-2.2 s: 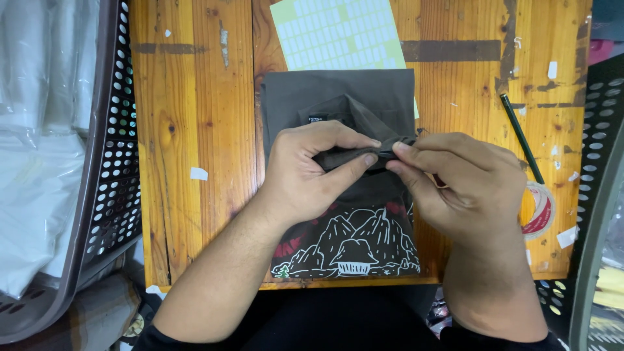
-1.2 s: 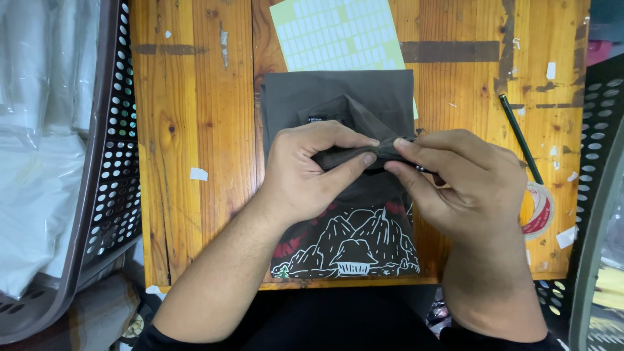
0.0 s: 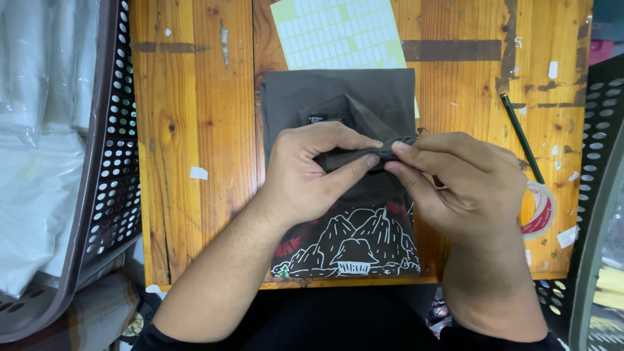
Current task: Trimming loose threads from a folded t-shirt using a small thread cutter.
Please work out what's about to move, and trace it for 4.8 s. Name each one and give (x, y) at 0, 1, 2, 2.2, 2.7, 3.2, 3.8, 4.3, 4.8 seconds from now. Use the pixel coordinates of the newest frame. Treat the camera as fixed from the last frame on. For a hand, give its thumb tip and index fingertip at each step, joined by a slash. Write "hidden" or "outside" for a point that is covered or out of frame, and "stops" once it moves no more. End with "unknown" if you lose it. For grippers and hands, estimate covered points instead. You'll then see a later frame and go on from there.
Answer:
left hand: (378, 157)/(379, 148) (378, 158)/(380, 148) (377, 158)/(379, 147) (377, 157)/(379, 148) (378, 158)/(378, 148) (378, 160)/(381, 150) (376, 167)/(372, 161) stops
right hand: (384, 160)/(402, 152) (386, 160)/(404, 156) (384, 162)/(401, 152) (383, 162)/(400, 154) (385, 161)/(402, 152) (382, 162)/(399, 156) (387, 175)/(407, 173) (388, 173)/(406, 169) (387, 172)/(408, 161)

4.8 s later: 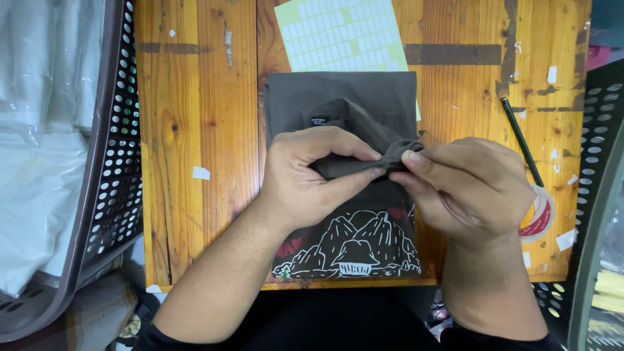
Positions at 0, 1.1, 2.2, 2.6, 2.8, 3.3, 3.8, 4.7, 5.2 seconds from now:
right hand: (391, 173)/(411, 162) (384, 169)/(404, 162) (382, 168)/(400, 157) (380, 170)/(398, 157) (381, 170)/(399, 157) (387, 165)/(403, 157) (382, 171)/(399, 155) stops

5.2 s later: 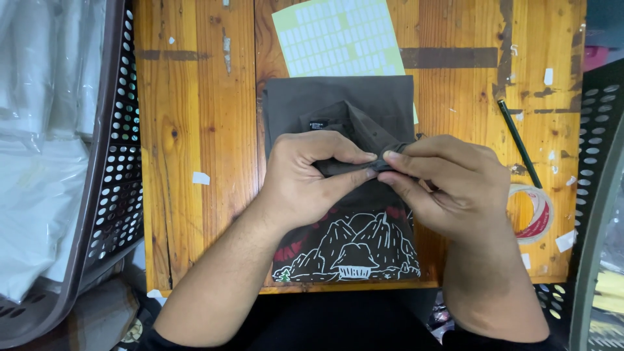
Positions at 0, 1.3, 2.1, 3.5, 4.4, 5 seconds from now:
left hand: (377, 170)/(370, 162) (377, 175)/(370, 166) (374, 176)/(370, 168) (378, 176)/(371, 171) (378, 181)/(368, 176) (378, 180)/(367, 177)
right hand: (377, 176)/(393, 163) (375, 178)/(390, 169) (375, 181)/(387, 168) (377, 186)/(391, 173) stops

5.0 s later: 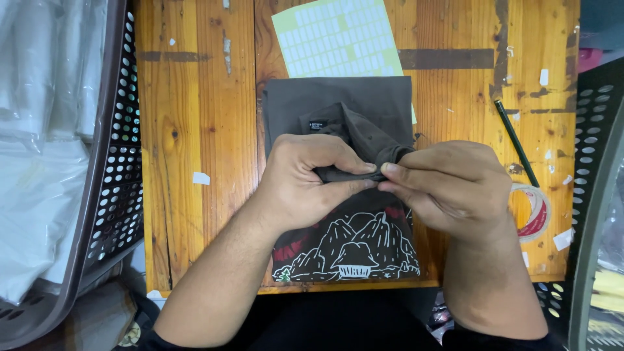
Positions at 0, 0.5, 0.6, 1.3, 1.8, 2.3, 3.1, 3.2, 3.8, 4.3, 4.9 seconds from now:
small black thread cutter: hidden hidden hidden hidden hidden (452, 139) (451, 140) (447, 162) (453, 158) (430, 152) (475, 130)
left hand: (378, 179)/(367, 176) (378, 179)/(367, 175) (379, 181)/(367, 176) (379, 182)/(368, 178) (380, 181)/(368, 175) (364, 151)/(364, 143) (367, 148)/(364, 139) (368, 148)/(364, 138) (402, 196)/(392, 170) (385, 179)/(371, 151) (381, 173)/(377, 144)
right hand: (378, 185)/(392, 175) (379, 187)/(393, 173) (378, 187)/(393, 173) (382, 186)/(394, 174) (387, 186)/(398, 170) (418, 138)/(431, 104) (429, 149)/(432, 108) (404, 161)/(420, 126) (414, 156)/(425, 140) (397, 149)/(411, 134) (438, 117)/(443, 117)

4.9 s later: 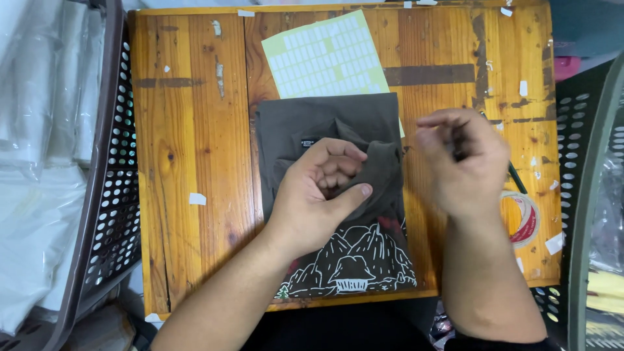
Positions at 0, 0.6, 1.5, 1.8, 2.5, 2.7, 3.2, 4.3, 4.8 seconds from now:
small black thread cutter: (455, 142) (420, 164) (370, 178) (371, 180) stops
left hand: (369, 187)/(363, 160) (362, 185)/(350, 175) (350, 174)/(337, 165) (348, 175)/(335, 165) (350, 174)/(337, 168) (349, 174)/(336, 169) (350, 175)/(337, 170) (351, 177)/(339, 174) (352, 179)/(342, 177)
right hand: (420, 131)/(425, 131) (427, 170)/(408, 144) (371, 193)/(376, 164) (372, 192)/(377, 177) (370, 194)/(376, 180) (370, 194)/(376, 181) (370, 191)/(376, 180) stops

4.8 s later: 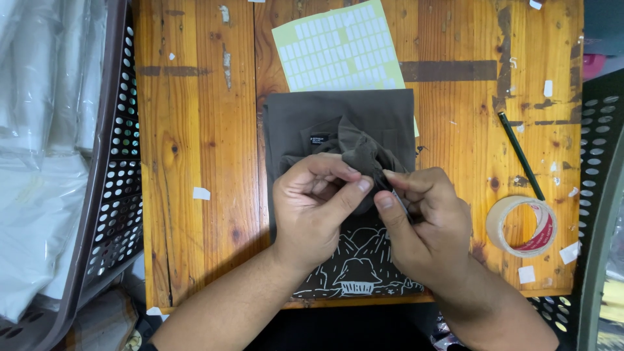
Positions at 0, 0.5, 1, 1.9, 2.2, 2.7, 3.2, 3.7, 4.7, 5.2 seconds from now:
small black thread cutter: (385, 186) (385, 186) (389, 179) (387, 183) (385, 184) (386, 184) (426, 181) (452, 176) (448, 176) (439, 180)
left hand: (366, 183)/(355, 181) (367, 183)/(354, 180) (366, 184)/(352, 182) (368, 186)/(356, 186) (367, 186)/(357, 186) (369, 187)/(356, 187) (382, 191)/(370, 193) (382, 197)/(370, 184) (387, 201)/(384, 187) (387, 202)/(381, 188)
right hand: (385, 198)/(393, 180) (385, 199)/(393, 181) (394, 197)/(397, 178) (389, 198)/(394, 181) (386, 199)/(391, 182) (390, 197)/(393, 183) (384, 197)/(402, 173) (408, 181)/(431, 145) (416, 186)/(425, 154) (407, 193)/(414, 159)

